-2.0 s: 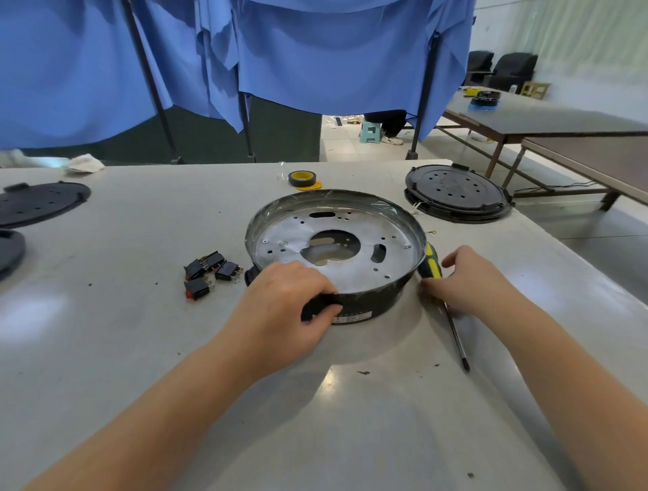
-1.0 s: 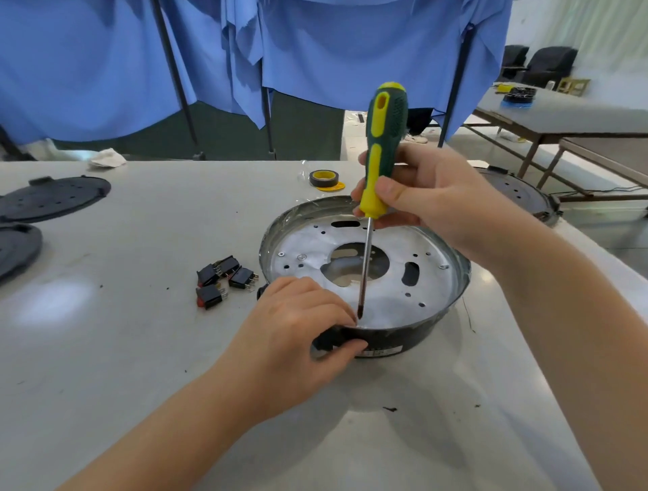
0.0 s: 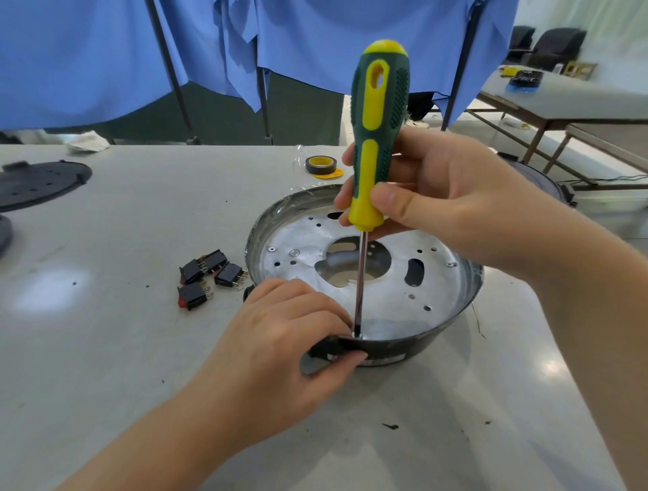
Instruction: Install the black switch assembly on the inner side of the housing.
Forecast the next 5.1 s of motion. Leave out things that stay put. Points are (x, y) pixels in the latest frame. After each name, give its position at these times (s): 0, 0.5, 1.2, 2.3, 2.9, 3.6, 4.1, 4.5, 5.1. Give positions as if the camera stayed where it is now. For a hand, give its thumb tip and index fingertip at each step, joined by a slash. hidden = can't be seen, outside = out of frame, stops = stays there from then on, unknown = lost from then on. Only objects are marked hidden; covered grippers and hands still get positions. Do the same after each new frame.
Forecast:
green and yellow screwdriver: (368, 197) (391, 202) (364, 205) (389, 208) (400, 211) (403, 210) (372, 208) (380, 208) (373, 208)
left hand: (367, 351)/(352, 343) (399, 289)/(388, 256) (371, 266)/(386, 235) (377, 282)/(393, 273) (387, 300)/(384, 268) (393, 300)/(386, 280) (370, 283)/(388, 272) (398, 295)/(389, 275) (382, 285)/(385, 282)
right hand: (362, 200)/(342, 166) (307, 225)/(384, 210) (386, 205)/(352, 132) (390, 209)/(358, 134) (339, 192)/(381, 162) (349, 212)/(382, 161) (381, 206)/(359, 124) (370, 204)/(365, 158) (368, 214)/(333, 162)

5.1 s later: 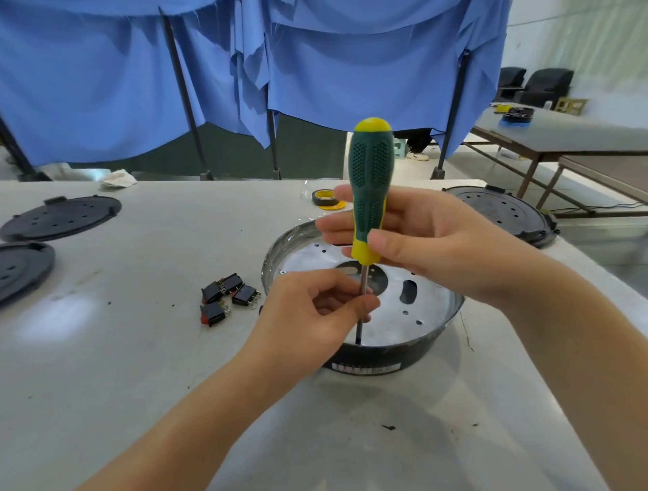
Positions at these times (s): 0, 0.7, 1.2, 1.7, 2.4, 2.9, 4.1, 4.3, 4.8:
round black housing with metal plate: (363, 295) (363, 295) (363, 295) (363, 295) (363, 295) (363, 295) (365, 288) (359, 282) (352, 271)
green and yellow screwdriver: (367, 237) (357, 236) (363, 234) (363, 235) (356, 236) (355, 235) (494, 253) (484, 292) (476, 303)
left hand: (377, 300)/(378, 297) (374, 301)/(370, 298) (365, 295)/(374, 291) (371, 300)/(379, 295) (357, 291)/(376, 281) (374, 295)/(378, 292) (396, 345)/(357, 341) (388, 335)/(355, 336) (370, 309)/(354, 310)
right hand: (362, 242)/(335, 201) (350, 227)/(333, 195) (332, 232)/(369, 202) (363, 240)/(332, 206) (353, 224)/(341, 197) (354, 235)/(332, 209) (463, 229)/(479, 236) (460, 272)/(481, 274) (433, 255)/(444, 226)

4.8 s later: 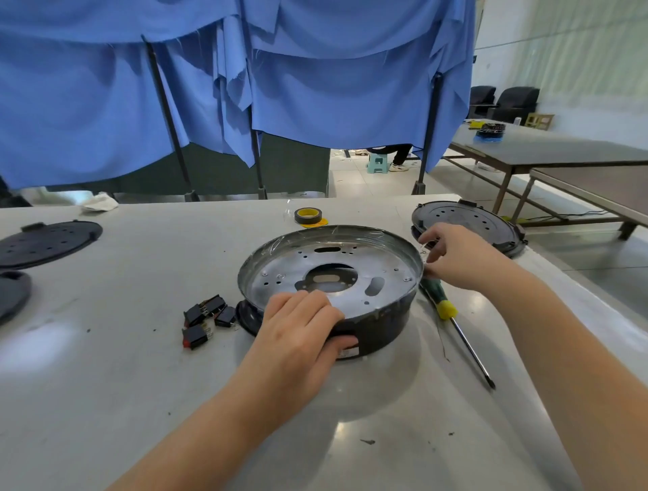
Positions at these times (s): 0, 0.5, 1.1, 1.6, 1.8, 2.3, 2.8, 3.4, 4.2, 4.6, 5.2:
round black housing with metal plate: (330, 290) (293, 224) (330, 255) (354, 296) (359, 309) (352, 312) (337, 301) stops
black rocker switch with red button: (193, 315) (193, 315) (193, 315) (193, 315) (193, 315) (193, 315) (193, 315) (224, 300) (276, 274) (334, 298) (333, 326)
left hand: (347, 326)/(332, 327) (245, 243)/(240, 259) (226, 232)/(260, 242) (285, 264)/(287, 247) (292, 285)/(300, 265) (285, 287)/(301, 282) (256, 272)/(269, 290) (221, 304)/(209, 310) (270, 276)/(280, 262) (332, 311)/(340, 290) (336, 333)/(342, 316)
right hand: (409, 269)/(418, 242) (381, 246)/(379, 194) (409, 210)/(411, 214) (414, 249)/(422, 260) (411, 258)/(419, 264) (398, 254)/(410, 267) (362, 246)/(354, 250) (334, 314)/(342, 324) (337, 313)/(343, 324) (338, 313)/(336, 285) (342, 310)/(341, 315)

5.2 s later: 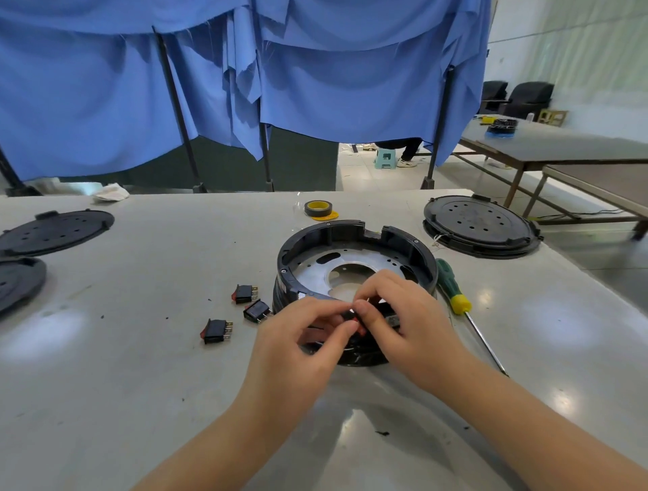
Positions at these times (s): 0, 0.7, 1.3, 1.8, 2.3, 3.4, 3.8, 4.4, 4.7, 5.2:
black rocker switch with red button: (349, 316) (347, 328) (349, 336) (352, 323) stops
black rocker switch with red button: (257, 311) (257, 311) (257, 311) (257, 311) (257, 311) (257, 311) (257, 311) (257, 311) (259, 316) (253, 294)
left hand: (351, 323)/(358, 307) (354, 341)/(353, 326) (352, 342)/(362, 319) (351, 335)/(355, 311) (350, 332)/(353, 314) (340, 315)/(339, 296) (337, 329)/(339, 301) (249, 299)/(259, 280) (267, 312)/(260, 301) (265, 289)/(273, 274)
right hand: (357, 300)/(356, 305) (349, 316)/(340, 301) (372, 315)/(344, 300) (371, 316)/(344, 303) (349, 317)/(343, 304) (354, 322)/(349, 299) (354, 332)/(342, 296) (348, 317)/(344, 308) stops

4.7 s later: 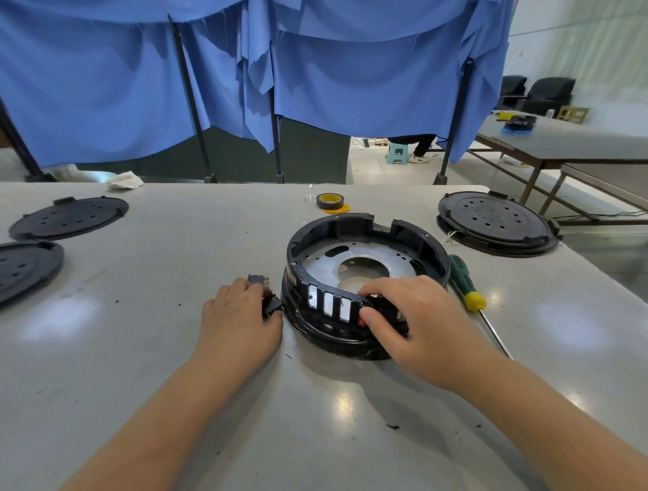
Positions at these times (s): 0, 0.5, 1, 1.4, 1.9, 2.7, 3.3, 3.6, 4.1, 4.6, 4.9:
black rocker switch with red button: (271, 305) (269, 283) (348, 316) (340, 313) (347, 312) (356, 305) (354, 314) stops
black rocker switch with red button: (228, 318) (228, 318) (228, 318) (228, 318) (228, 318) (228, 318) (228, 318) (228, 318) (228, 318) (228, 318) (251, 312)
left hand: (278, 302)/(271, 292) (277, 279)/(286, 264) (334, 318)/(346, 302) (328, 319)/(338, 301) (338, 323)/(339, 308) (364, 319)/(355, 290) (345, 300)/(354, 285) (343, 316)/(354, 286) (342, 315)/(351, 289) (342, 302)/(348, 280) (242, 293)/(231, 279)

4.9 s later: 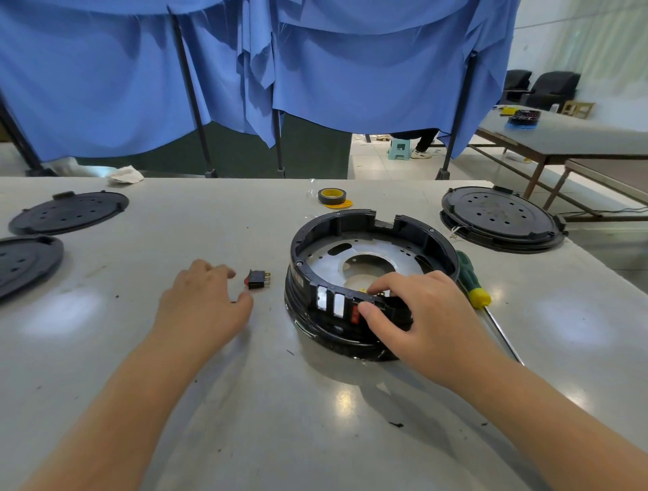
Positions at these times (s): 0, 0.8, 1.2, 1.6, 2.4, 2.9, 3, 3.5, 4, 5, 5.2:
black rocker switch with red button: (356, 312) (356, 312) (356, 312) (356, 313) (360, 309) (374, 301) (373, 301) (376, 304) (375, 311) hidden hidden
black rocker switch with red button: (252, 307) (322, 289) (326, 301) (334, 304) (340, 303) (354, 307) (353, 307) (355, 312) stops
left hand: (243, 289)/(233, 274) (329, 296)/(325, 282) (328, 309)/(322, 304) (340, 315)/(326, 307) (357, 316)/(335, 309) (346, 309)/(342, 263) (345, 309)/(344, 276) (349, 301)/(350, 287) (344, 317)/(344, 288) (263, 286)/(255, 253) (268, 286)/(267, 271)
right hand: (360, 304)/(365, 297) (361, 304)/(367, 300) (363, 304)/(367, 301) (363, 305)/(368, 301) (366, 305)/(367, 303) (365, 305)/(370, 286) (359, 308)/(365, 290) (363, 303)/(369, 296) (361, 318)/(367, 292) (364, 303)/(370, 299) (364, 304)/(368, 297)

